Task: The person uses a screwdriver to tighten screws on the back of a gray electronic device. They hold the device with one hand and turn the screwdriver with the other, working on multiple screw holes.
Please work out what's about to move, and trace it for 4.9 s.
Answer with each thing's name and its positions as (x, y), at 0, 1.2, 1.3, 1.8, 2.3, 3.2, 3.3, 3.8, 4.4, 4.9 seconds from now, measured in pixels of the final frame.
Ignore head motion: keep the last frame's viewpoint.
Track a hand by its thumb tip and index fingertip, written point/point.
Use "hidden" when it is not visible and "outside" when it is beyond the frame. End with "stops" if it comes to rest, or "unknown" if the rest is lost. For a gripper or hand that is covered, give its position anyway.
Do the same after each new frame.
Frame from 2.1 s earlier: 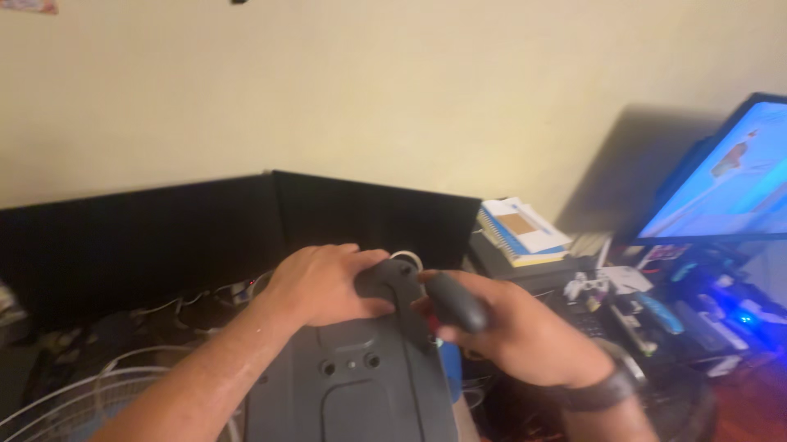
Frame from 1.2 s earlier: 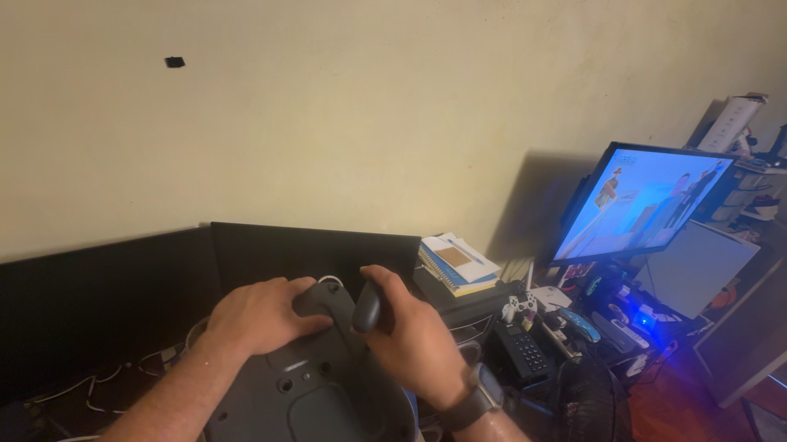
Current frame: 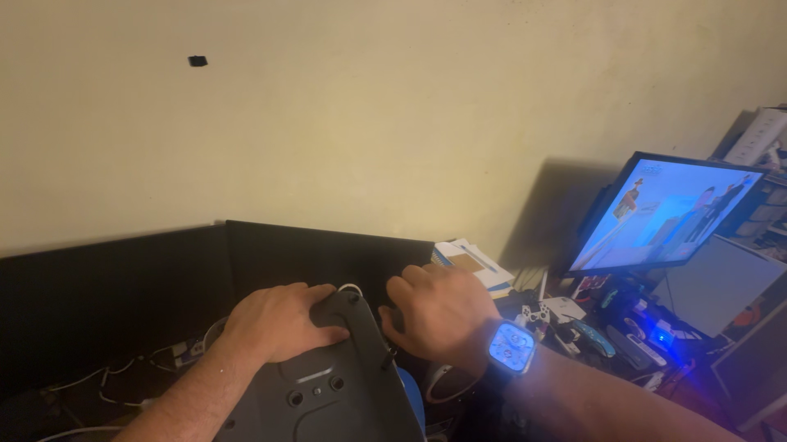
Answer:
gray fan base with white motor: (322, 399) (317, 402) (309, 403) (311, 403) (311, 410) (305, 425) (308, 425) (310, 413) (317, 404) (321, 399)
black and red screwdriver: (398, 346) (398, 351) (398, 356) (387, 346) (434, 291) (415, 433) outside (418, 431) (422, 422) (426, 400)
left hand: (343, 338)/(327, 292) (345, 341)/(333, 292) (338, 341)/(325, 291) (335, 338)/(318, 289) (326, 325)/(307, 286) (328, 338)/(314, 298) (325, 336)/(309, 299) (331, 328)/(320, 296) (339, 323)/(327, 296) (339, 322)/(326, 286)
right hand: (385, 311)/(407, 306) (384, 355)/(396, 330) (388, 365)/(395, 344) (374, 317)/(394, 309) (413, 283)/(439, 271) outside outside outside/(415, 429) (441, 441)/(431, 419) (450, 419)/(435, 417)

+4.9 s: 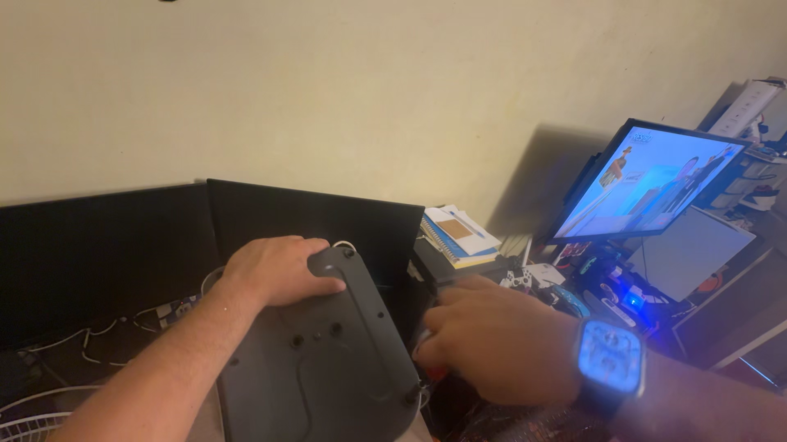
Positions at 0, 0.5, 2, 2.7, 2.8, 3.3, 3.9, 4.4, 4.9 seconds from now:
gray fan base with white motor: (320, 361) (315, 362) (314, 361) (319, 370) (322, 362) (323, 362) (320, 360) (307, 354) (312, 346)
black and red screwdriver: (430, 363) (436, 375) (429, 373) (442, 339) (452, 333) (394, 439) outside (365, 397) hidden
right hand: (454, 382)/(439, 380) (472, 394)/(445, 378) (455, 388)/(434, 371) (468, 351)/(454, 345) (462, 358)/(442, 346) outside outside outside/(367, 429) (392, 419)/(383, 406)

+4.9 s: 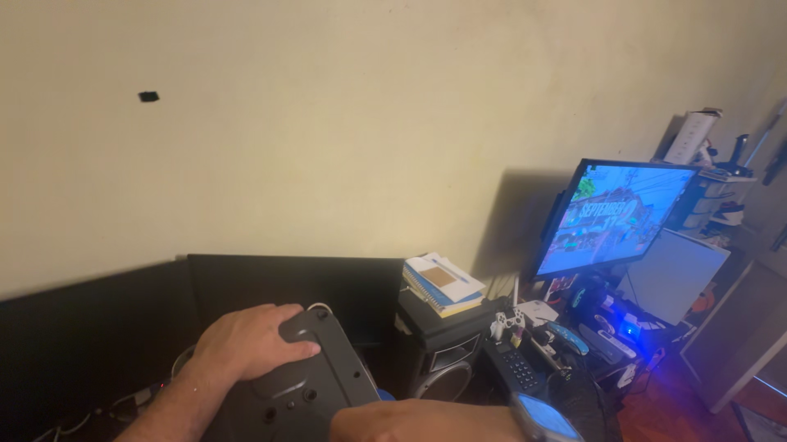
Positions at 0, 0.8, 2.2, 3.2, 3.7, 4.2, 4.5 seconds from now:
black and red screwdriver: hidden hidden outside outside (381, 402) (380, 421) (386, 419)
left hand: (310, 349)/(297, 312) (309, 347)/(294, 312) (313, 342)/(292, 305) (313, 339)/(291, 307) (282, 342)/(248, 315) (281, 343)/(249, 319) (287, 337)/(257, 316)
right hand: outside outside/(318, 421) outside/(334, 412) outside/(340, 417) (369, 379)/(379, 334) (369, 390)/(368, 353) (396, 390)/(381, 336)

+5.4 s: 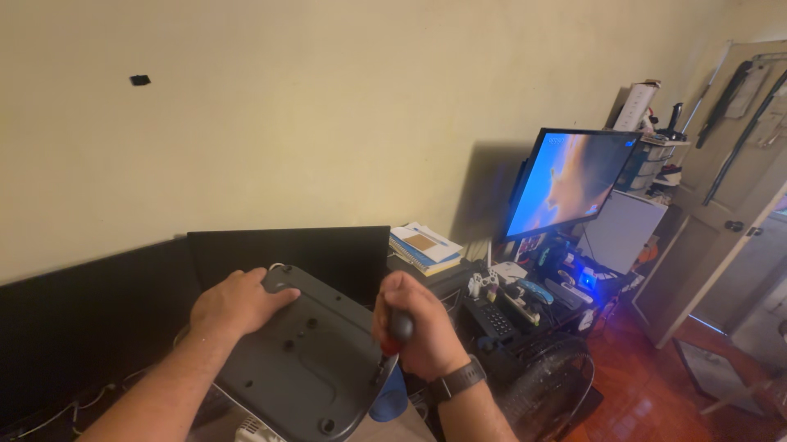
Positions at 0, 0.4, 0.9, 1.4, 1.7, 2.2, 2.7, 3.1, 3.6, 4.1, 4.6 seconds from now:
gray fan base with white motor: (305, 356) (317, 342) (311, 351) (309, 345) (310, 347) (311, 345) (308, 347) (311, 348) (311, 354) stops
black and red screwdriver: (393, 340) (386, 334) (397, 331) (391, 336) (380, 342) (380, 334) (395, 324) (390, 316) (360, 345) (349, 373) (356, 368)
right hand: (393, 287)/(383, 287) (377, 305)/(385, 284) (415, 297)/(397, 293) (387, 295)/(387, 290) (389, 323)/(364, 307) (381, 298)/(373, 293) (402, 320)/(380, 281) (383, 316)/(387, 266) (370, 326)/(347, 296) (347, 373)/(340, 328) (371, 341)/(331, 341)

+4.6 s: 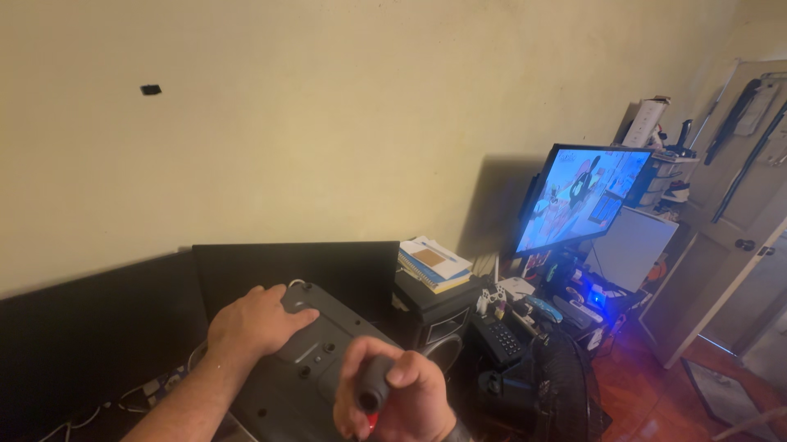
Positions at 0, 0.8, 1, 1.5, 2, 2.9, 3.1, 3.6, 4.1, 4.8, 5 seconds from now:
black and red screwdriver: (373, 403) (357, 400) (352, 418) (358, 414) (377, 405) (355, 416) (365, 419) (362, 406) (358, 393) (354, 387) (346, 397)
right hand: (389, 375)/(346, 372) (359, 361)/(357, 362) (326, 406)/(358, 382) (348, 431)/(363, 389) (379, 373)/(361, 375) (339, 418)/(326, 395) (376, 403)/(355, 400) (359, 388)/(349, 374) (369, 397)/(325, 353) (328, 399)/(350, 345) (317, 406)/(328, 369)

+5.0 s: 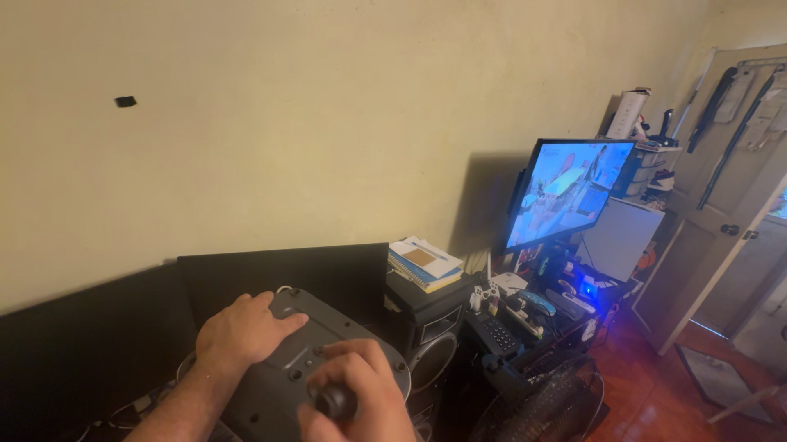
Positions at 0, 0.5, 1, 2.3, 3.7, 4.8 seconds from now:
gray fan base with white motor: (306, 379) (308, 382) (307, 378) (307, 382) (305, 385) (319, 391)
black and red screwdriver: (336, 405) (346, 398) (334, 413) (347, 419) (332, 387) (323, 316)
right hand: (305, 416)/(317, 378) (333, 425)/(312, 383) (311, 417)/(319, 383) (342, 406)/(362, 412) (312, 410)/(317, 369) (306, 297)/(314, 279)

